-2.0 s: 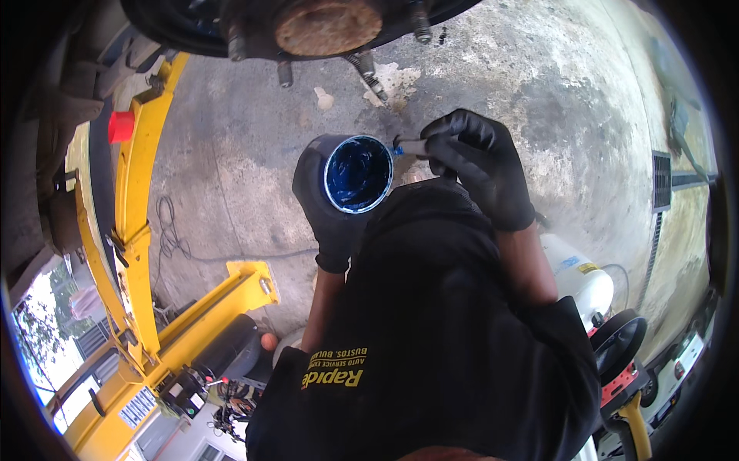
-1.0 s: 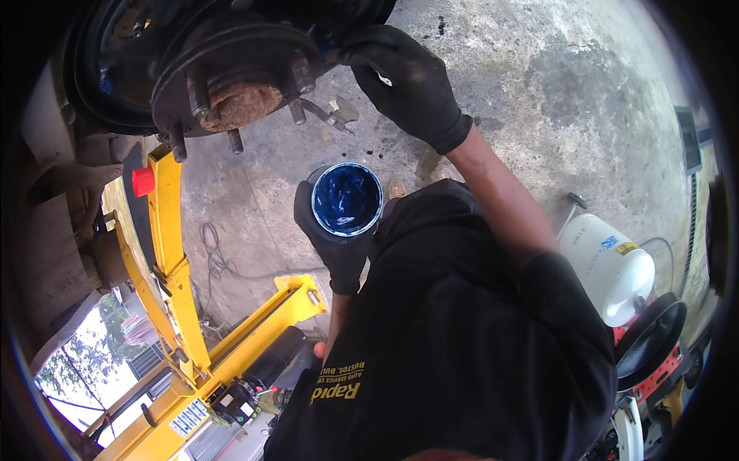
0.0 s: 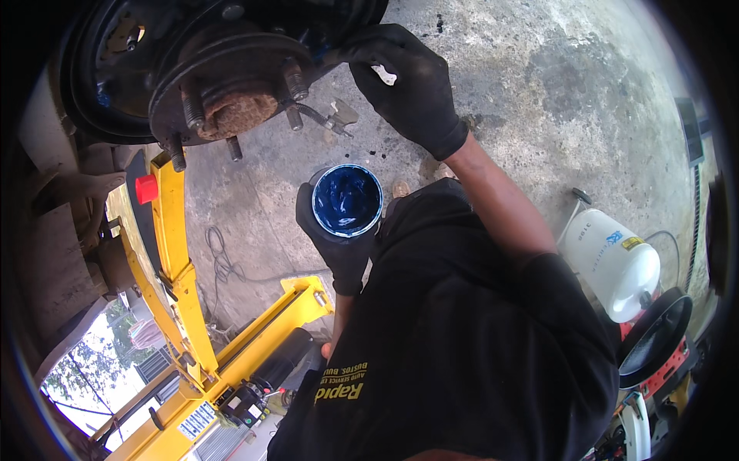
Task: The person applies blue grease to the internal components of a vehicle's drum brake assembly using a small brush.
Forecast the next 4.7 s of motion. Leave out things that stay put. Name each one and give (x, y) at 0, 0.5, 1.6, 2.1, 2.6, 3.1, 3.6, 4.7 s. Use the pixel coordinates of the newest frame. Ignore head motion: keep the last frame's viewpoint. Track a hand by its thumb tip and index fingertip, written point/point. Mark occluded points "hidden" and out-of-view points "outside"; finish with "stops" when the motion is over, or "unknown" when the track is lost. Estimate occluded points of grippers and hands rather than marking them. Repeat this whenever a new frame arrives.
blue grease can: (346, 201) (348, 201) (350, 196) (350, 198) (350, 198) (336, 207) (271, 216) (258, 197)
small grease brush: (334, 56) (336, 53) outside outside outside (290, 119) (288, 210) (283, 225)
left hand: (386, 212)/(308, 186) (386, 211)/(311, 186) (392, 207)/(312, 179) (391, 209)/(315, 178) (387, 201)/(312, 187) (370, 210)/(297, 199) (294, 212)/(248, 205) (291, 204)/(231, 197)
right hand: (354, 64)/(349, 59) (355, 62)/(353, 54) (397, 4)/(383, 1) (389, 0)/outside outside (325, 138)/(309, 103) (301, 213)/(293, 204) (288, 223)/(290, 214)

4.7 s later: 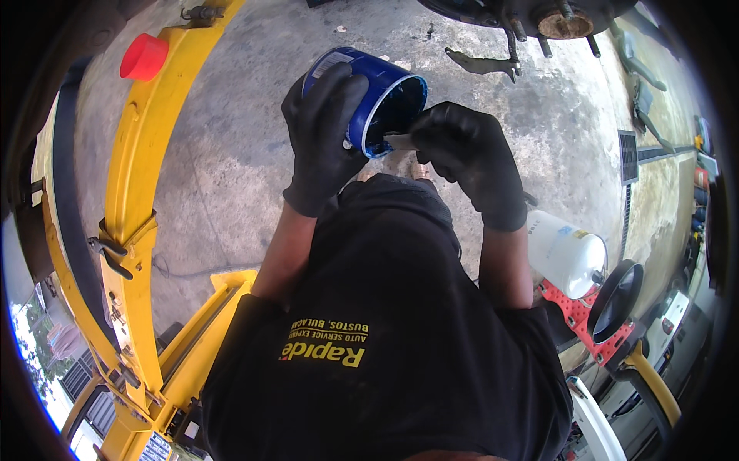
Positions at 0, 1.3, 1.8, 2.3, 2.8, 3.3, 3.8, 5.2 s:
blue grease can: (369, 99) (322, 128) stops
small grease brush: (401, 142) (458, 23) (454, 17) (448, 14) (447, 14) outside outside outside
left hand: (388, 128)/(360, 77) (346, 146)/(289, 97) unknown
right hand: (421, 138)/(415, 131) (450, 30)/(455, 38) (445, 26)/(450, 37) (439, 25)/(445, 33) (437, 26)/(443, 35) outside/(444, 5) outside outside/(427, 1)

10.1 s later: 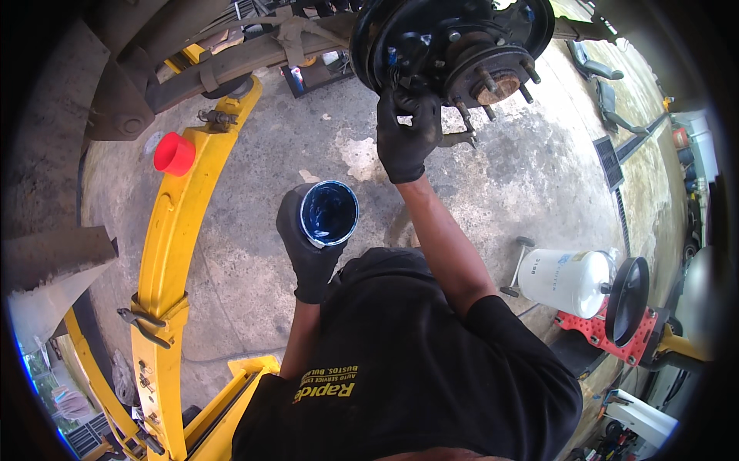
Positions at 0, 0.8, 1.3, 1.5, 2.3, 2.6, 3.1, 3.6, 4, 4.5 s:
blue grease can: (328, 213) (326, 211) (325, 211) (326, 207) (346, 193) (347, 194) (357, 216) (348, 214) stops
small grease brush: (394, 78) (397, 70) (407, 98) (398, 144) (371, 227) (375, 232) (510, 53) (469, 4) outside outside
left hand: (352, 230)/(297, 194) (350, 226)/(298, 191) (350, 226)/(295, 191) (351, 222)/(299, 185) (367, 215)/(338, 182) (369, 215)/(337, 181) (383, 219)/(353, 194) (376, 228)/(330, 189) (376, 224)/(328, 186) (373, 225)/(323, 184)
right hand: (386, 92)/(397, 102) (386, 87)/(398, 94) (397, 115)/(411, 117) (406, 162)/(413, 158) (391, 228)/(387, 221) (393, 228)/(390, 222) (519, 69)/(532, 62) (503, 20)/(495, 6) (492, 19)/(487, 1) (501, 11)/outside

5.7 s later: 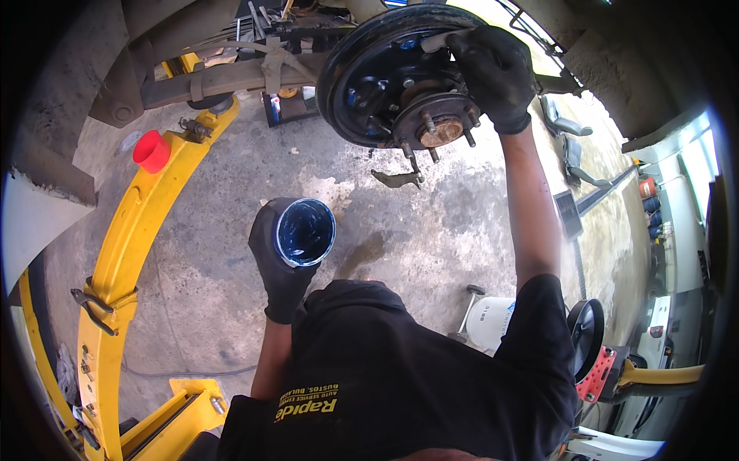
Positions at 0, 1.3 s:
blue grease can: (304, 233) (389, 291)
small grease brush: (438, 41) (463, 359)
left hand: (328, 250)/(280, 205) (388, 319)/(400, 264)
right hand: (459, 48)/(456, 41) (455, 369)/(467, 362)

